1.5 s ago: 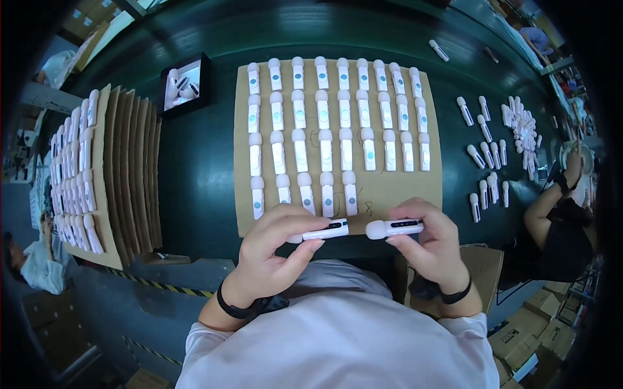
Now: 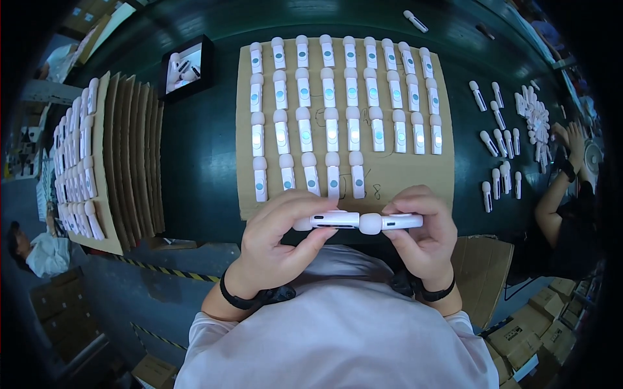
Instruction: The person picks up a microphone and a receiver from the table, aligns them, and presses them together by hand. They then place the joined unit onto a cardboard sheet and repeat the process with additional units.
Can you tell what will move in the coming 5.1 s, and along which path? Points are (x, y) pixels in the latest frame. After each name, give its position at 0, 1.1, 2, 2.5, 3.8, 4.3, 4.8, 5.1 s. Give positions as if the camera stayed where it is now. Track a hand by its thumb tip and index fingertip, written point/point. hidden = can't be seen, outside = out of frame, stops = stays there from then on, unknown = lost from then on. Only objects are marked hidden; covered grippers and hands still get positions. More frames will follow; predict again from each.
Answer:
white microphone-shaped device: (328, 221) (392, 201) (377, 171) stops
white microphone-shaped device: (391, 223) (413, 193) (400, 175) stops
white microphone-shaped device: (416, 20) (416, 20) (416, 20) (416, 20) outside (302, 183) (317, 223) (313, 226)
white microphone-shaped device: (485, 31) (485, 31) (485, 31) (485, 31) outside (502, 224) (387, 238) (377, 229)
left hand: (327, 229)/(331, 208) (379, 211)/(394, 196) (378, 213)/(385, 202) (296, 67)/(303, 45) outside (302, 188)/(303, 158) (318, 237)/(318, 216) (313, 238)/(312, 218)
right hand: (382, 232)/(391, 213) (414, 204)/(422, 192) (408, 205)/(406, 193) (467, 79)/(467, 64) (425, 1)/outside (450, 207)/(455, 186) (375, 237)/(384, 217) (368, 238)/(378, 216)

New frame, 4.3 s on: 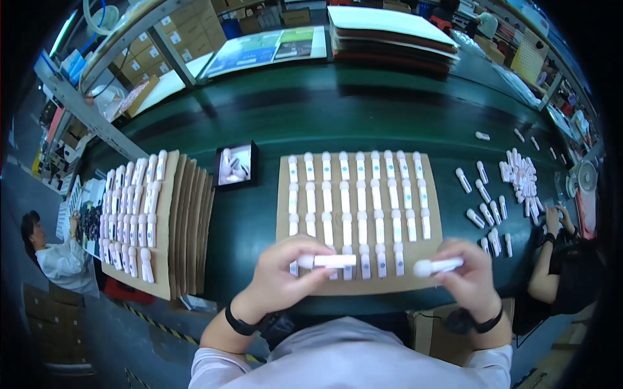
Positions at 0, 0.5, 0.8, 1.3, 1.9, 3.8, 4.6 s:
white microphone-shaped device: (327, 262) (335, 290) (332, 291) (337, 290) (341, 288) (392, 285) (416, 253)
white microphone-shaped device: (438, 266) (377, 287) (371, 283) (377, 276) (378, 275) (426, 249) (441, 256)
left hand: (327, 265)/(329, 246) (336, 301)/(336, 285) (332, 302)/(332, 287) (334, 301)/(336, 287) (339, 296)/(343, 282) (378, 294)/(386, 282) (408, 298)/(418, 284)
right hand: (430, 272)/(433, 257) (378, 301)/(384, 285) (373, 302)/(379, 285) (376, 297)/(380, 282) (381, 295)/(387, 281) (416, 279)/(419, 269) (430, 285)/(431, 276)

